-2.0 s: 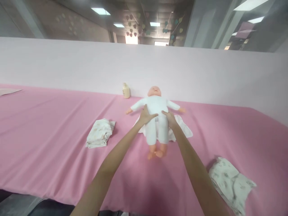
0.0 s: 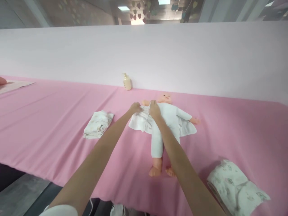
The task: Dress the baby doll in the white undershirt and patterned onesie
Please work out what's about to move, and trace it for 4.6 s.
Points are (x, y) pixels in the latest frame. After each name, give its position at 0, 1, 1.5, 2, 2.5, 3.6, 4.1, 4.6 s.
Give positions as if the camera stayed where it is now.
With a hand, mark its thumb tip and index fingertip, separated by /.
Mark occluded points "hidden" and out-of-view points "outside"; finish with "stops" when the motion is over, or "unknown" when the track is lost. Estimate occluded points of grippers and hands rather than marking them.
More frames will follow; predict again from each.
baby doll with white cloth body: (167, 122) (170, 126) (167, 129) (160, 135) (161, 136) (156, 129) stops
white long-sleeved baby undershirt: (145, 120) (151, 126) (151, 125) (156, 129) (157, 126) (151, 122) stops
left hand: (143, 111)/(141, 108) (155, 110)/(152, 106) (156, 104)/(156, 105) (168, 123)/(168, 112) (165, 130)/(169, 124) (176, 117)/(175, 111) (174, 117)/(178, 108) (171, 115)/(178, 106)
right hand: (151, 107)/(150, 103) (174, 128)/(181, 124) (173, 136)/(174, 127) (165, 137)/(166, 128) (171, 130)/(167, 129) (177, 121)/(176, 121) unknown

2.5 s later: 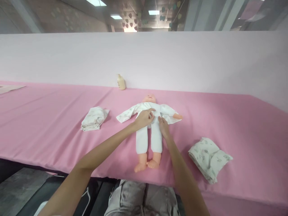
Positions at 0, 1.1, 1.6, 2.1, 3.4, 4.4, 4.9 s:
baby doll with white cloth body: (150, 121) (147, 120) (143, 121) (145, 119) (147, 123) stops
white long-sleeved baby undershirt: (145, 110) (143, 113) (143, 112) (143, 112) (152, 113) (146, 115) (149, 116)
left hand: (153, 116)/(156, 112) (164, 108)/(163, 103) (162, 108)/(165, 100) (159, 106)/(164, 97) (158, 103)/(158, 100) (144, 126)/(145, 120) (124, 119)/(122, 115)
right hand: (158, 117)/(156, 118) (165, 112)/(164, 112) unknown

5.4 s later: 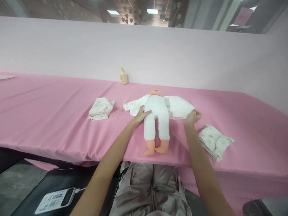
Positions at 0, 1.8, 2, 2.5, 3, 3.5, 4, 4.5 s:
baby doll with white cloth body: (156, 112) (157, 100) stops
white long-sleeved baby undershirt: (169, 106) (144, 100) stops
patterned baby pants: (215, 142) (140, 104) (150, 105) (165, 104) (165, 109) (160, 133) stops
left hand: (151, 111)/(145, 105) (145, 113)/(137, 103) (141, 111)/(140, 104) (161, 104)/(160, 95) (149, 77)/(148, 72) (153, 107)/(154, 106) (149, 100)/(152, 103) (152, 107)/(154, 104)
right hand: (191, 110)/(191, 105) (141, 105)/(138, 99) (151, 98)/(149, 98) (175, 89)/(168, 83) (203, 77)/(201, 75) (160, 110)/(158, 106) (152, 114)/(156, 113) (154, 113)/(161, 111)

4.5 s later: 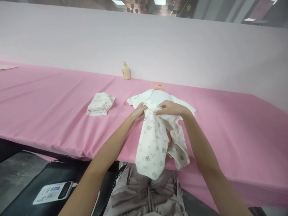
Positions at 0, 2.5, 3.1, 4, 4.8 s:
patterned baby pants: (159, 133) (159, 119) (161, 119) (158, 126) (160, 125)
left hand: (154, 106)/(156, 103) (147, 101)/(150, 105) (148, 107)/(153, 105) unknown
right hand: (156, 113)/(164, 111) (152, 98)/(147, 101) (156, 106)/(154, 102) (161, 114)/(155, 106) (162, 113)/(160, 109)

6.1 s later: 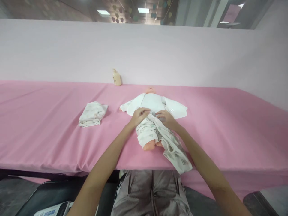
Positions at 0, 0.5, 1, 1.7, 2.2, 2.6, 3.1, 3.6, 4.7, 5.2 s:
patterned baby pants: (158, 132) (158, 132) (157, 130) (158, 130) (157, 130) (158, 129) (157, 129) (156, 130) (154, 126) (153, 127)
left hand: (150, 112)/(151, 111) (150, 109)/(153, 110) (148, 111)/(151, 113) (156, 117)/(151, 122) (155, 117)/(153, 119) (159, 123)/(153, 124) (152, 122)/(156, 118) (155, 116)/(158, 113) (154, 123)/(156, 117) (154, 120)/(156, 117)
right hand: (157, 120)/(156, 121) (158, 113)/(155, 113) (156, 119)/(154, 119) (158, 112)/(157, 112) (160, 113)/(156, 115) unknown

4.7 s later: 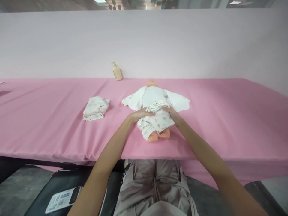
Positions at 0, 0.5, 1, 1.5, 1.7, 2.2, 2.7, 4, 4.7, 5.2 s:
baby doll with white cloth body: (154, 98) (154, 98) (154, 98) (154, 98) (154, 98) (154, 98) (156, 97) (159, 96) (160, 95) (158, 97)
patterned baby pants: (156, 119) (154, 119) (155, 118) (155, 118) (155, 120) (155, 118) (152, 117) (160, 118) (162, 117) (162, 116)
left hand: (155, 115)/(158, 110) (155, 113)/(157, 110) (155, 111)/(157, 107) (154, 117)/(157, 111) (154, 115)/(153, 116) (154, 112)/(149, 113) (153, 110)/(151, 111) (161, 116)/(157, 110) (163, 116)/(160, 117) (174, 136)/(179, 135)
right hand: (160, 107)/(158, 105) (160, 107)/(157, 106) (161, 108)/(157, 108) (163, 113)/(160, 111) (165, 117)/(162, 116) (166, 106)/(163, 103) (163, 114)/(162, 108) (164, 108)/(164, 103) (169, 106)/(166, 111) (170, 105)/(170, 105)

